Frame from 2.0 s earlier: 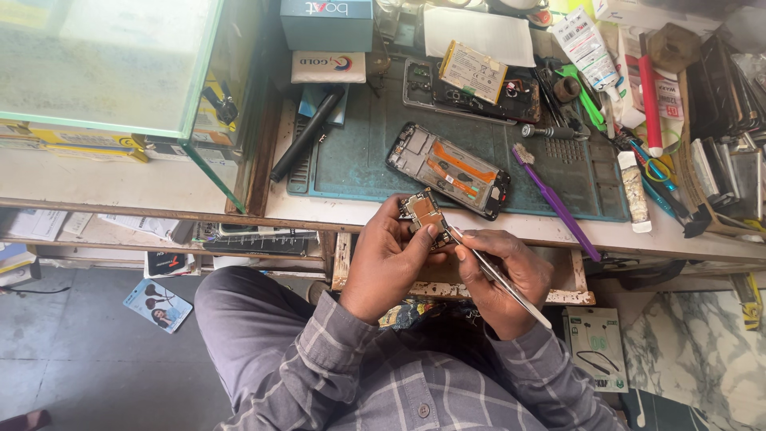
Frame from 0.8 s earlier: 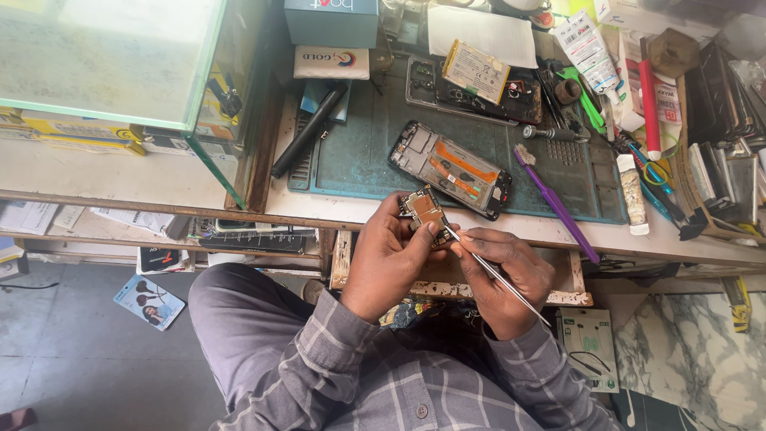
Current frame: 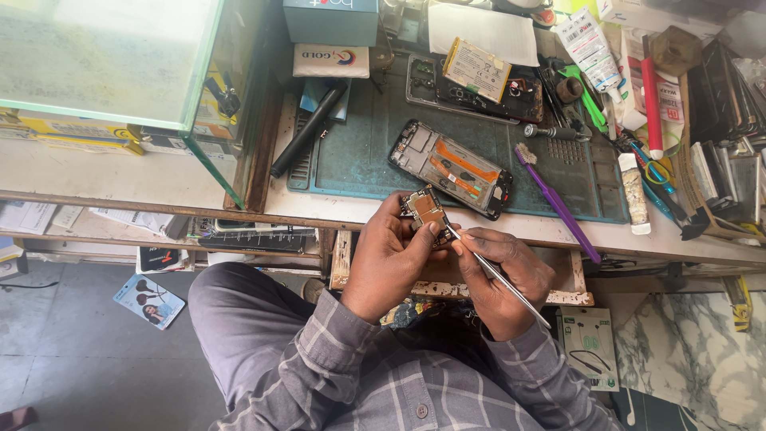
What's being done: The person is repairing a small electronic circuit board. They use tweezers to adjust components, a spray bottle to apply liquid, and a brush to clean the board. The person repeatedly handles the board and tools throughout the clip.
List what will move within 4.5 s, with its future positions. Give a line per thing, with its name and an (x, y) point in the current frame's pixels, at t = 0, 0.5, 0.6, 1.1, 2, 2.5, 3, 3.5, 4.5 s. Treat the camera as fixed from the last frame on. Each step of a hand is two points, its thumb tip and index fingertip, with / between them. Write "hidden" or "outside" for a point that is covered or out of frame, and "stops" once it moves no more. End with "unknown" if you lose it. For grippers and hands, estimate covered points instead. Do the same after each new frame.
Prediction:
metal tweezers: (496, 274) (490, 272) (490, 272) (491, 275) (500, 274) (495, 277) (507, 276) (506, 278) (514, 277)
right hand: (456, 250)/(467, 238) (454, 247)/(465, 238) (453, 248)/(465, 237) (452, 247)/(464, 236) (458, 248)/(470, 240) (455, 251)/(466, 241) (467, 249)/(476, 240) (463, 254)/(476, 242) (473, 249)/(478, 239)

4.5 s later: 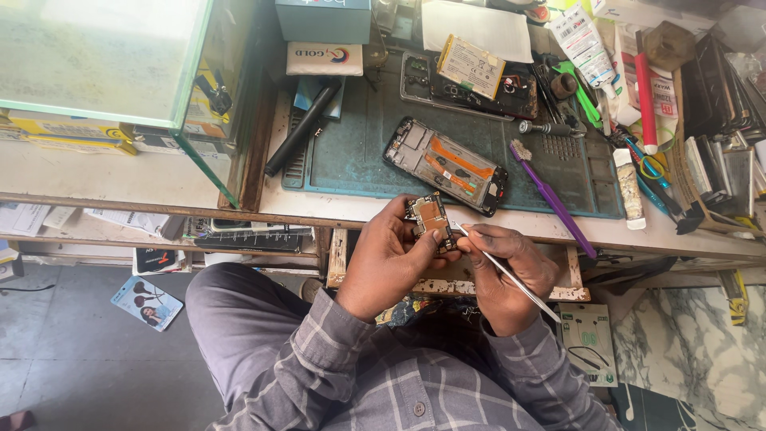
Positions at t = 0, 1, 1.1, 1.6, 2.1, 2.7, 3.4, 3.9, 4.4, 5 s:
metal tweezers: (507, 273) (484, 306) (412, 321) (351, 333) (361, 376) (530, 297) (513, 267) (506, 264) (506, 258) (514, 291)
left hand: (439, 231)/(438, 212) (444, 230)/(425, 204) (446, 225)/(433, 202) (447, 219)/(444, 198) (433, 215)/(433, 199) (428, 212)/(430, 206) (428, 213)/(433, 203) (430, 215)/(432, 202) (429, 214)/(433, 196) (432, 211)/(436, 196)
right hand: (466, 246)/(472, 236) (414, 291)/(423, 269) (350, 325)/(350, 303) (289, 360)/(265, 347) (346, 376)/(271, 407) (491, 265)/(461, 250) (471, 245)/(477, 227) (463, 237)/(469, 222) (467, 236)/(474, 220) (463, 262)/(468, 244)

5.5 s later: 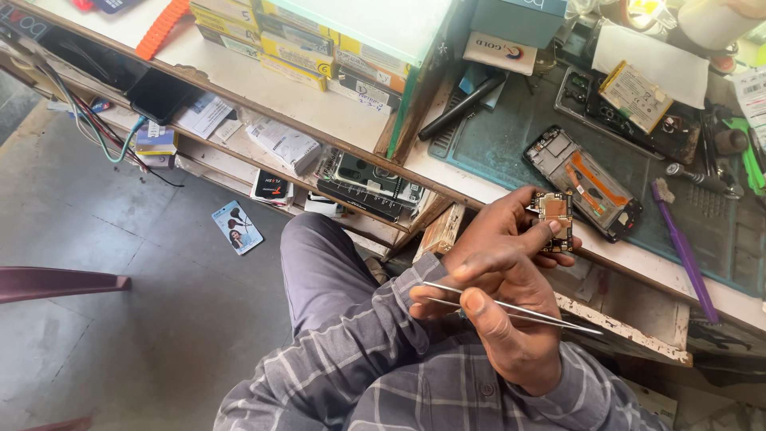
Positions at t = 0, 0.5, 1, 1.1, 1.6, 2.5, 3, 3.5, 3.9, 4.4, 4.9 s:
small circuit board with copper shield: (554, 219) (542, 217) (541, 215) (541, 215) (540, 216) stops
metal tweezers: (512, 310) (615, 308) (612, 297) (610, 294) (596, 291) (606, 289) (610, 295) (607, 294) (600, 292) (605, 289) (595, 287)
left hand: (558, 219)/(562, 209) (547, 220)/(553, 206) (545, 219)/(551, 207) (546, 218)/(552, 208) (546, 220)/(548, 212) (545, 222)/(545, 213) (543, 219)/(546, 205) stops
right hand: (477, 296)/(467, 274) (579, 275)/(581, 262) (578, 262)/(589, 252) (576, 259)/(588, 250) (567, 252)/(581, 241) (568, 251)/(577, 240) (571, 257)/(583, 248) (567, 253)/(578, 243) (564, 251)/(576, 242) (567, 253)/(577, 244) (561, 251)/(573, 242)

